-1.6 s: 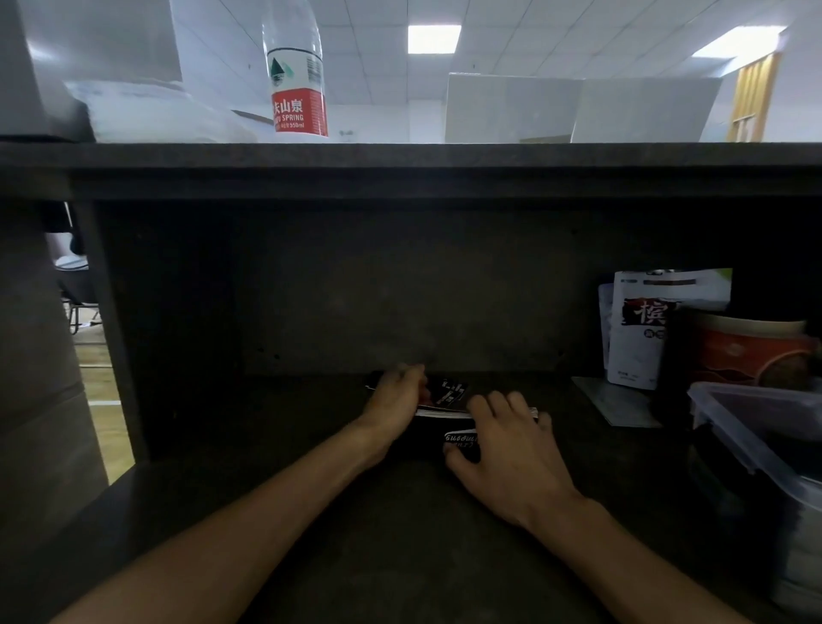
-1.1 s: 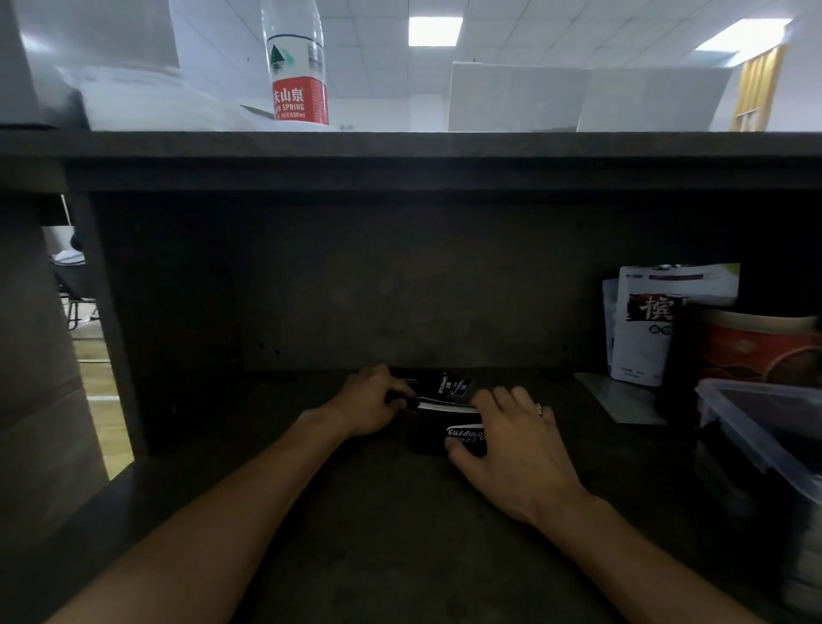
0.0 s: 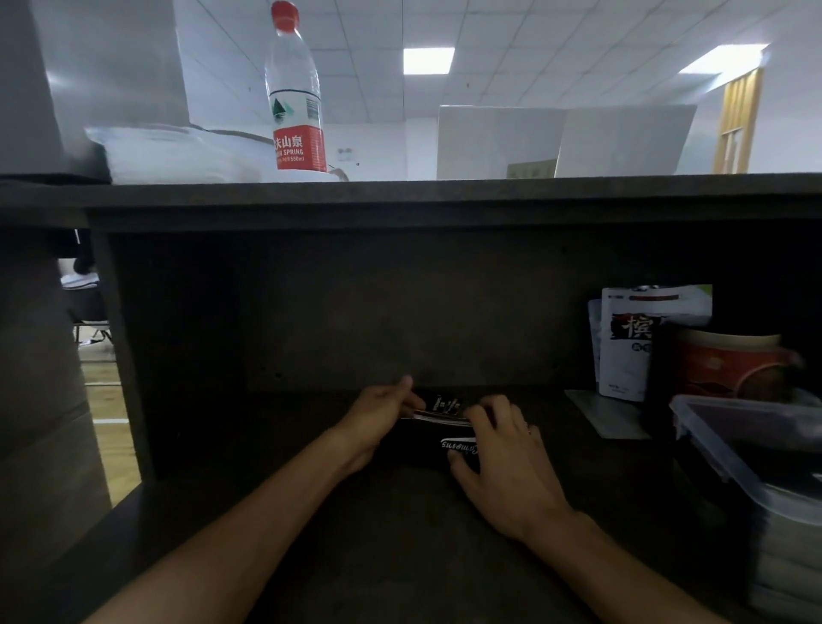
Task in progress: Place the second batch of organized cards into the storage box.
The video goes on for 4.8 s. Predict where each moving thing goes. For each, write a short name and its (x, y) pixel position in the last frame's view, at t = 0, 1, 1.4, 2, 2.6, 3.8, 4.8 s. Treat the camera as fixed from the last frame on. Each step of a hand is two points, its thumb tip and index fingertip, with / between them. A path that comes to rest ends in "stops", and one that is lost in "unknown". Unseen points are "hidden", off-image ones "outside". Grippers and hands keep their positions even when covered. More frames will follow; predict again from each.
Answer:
left hand: (414, 378)/(429, 407) (410, 394)/(407, 395) (423, 391)/(427, 413) (389, 420)/(391, 390) (414, 401)/(417, 413) (393, 392)/(399, 375) (394, 413)/(395, 388)
right hand: (444, 449)/(452, 406) (433, 446)/(444, 410) (430, 450)/(450, 376) (434, 444)/(454, 407) (434, 449)/(454, 392) (431, 442)/(453, 402) (434, 447)/(449, 406)

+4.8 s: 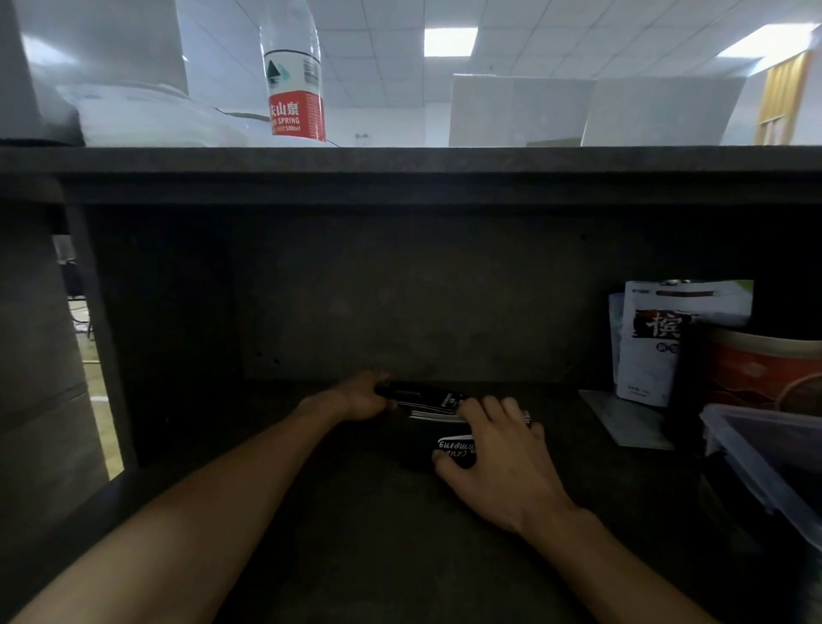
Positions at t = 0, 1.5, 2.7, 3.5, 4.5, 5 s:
left hand: (394, 407)/(396, 381) (386, 401)/(391, 391) (393, 406)/(398, 393) (425, 378)/(447, 398) (409, 390)/(407, 412) (434, 395)/(445, 376)
right hand: (431, 448)/(451, 404) (435, 438)/(455, 397) (438, 437)/(459, 399) (435, 442)/(454, 400) (433, 447)/(458, 370) (445, 442)/(459, 401)

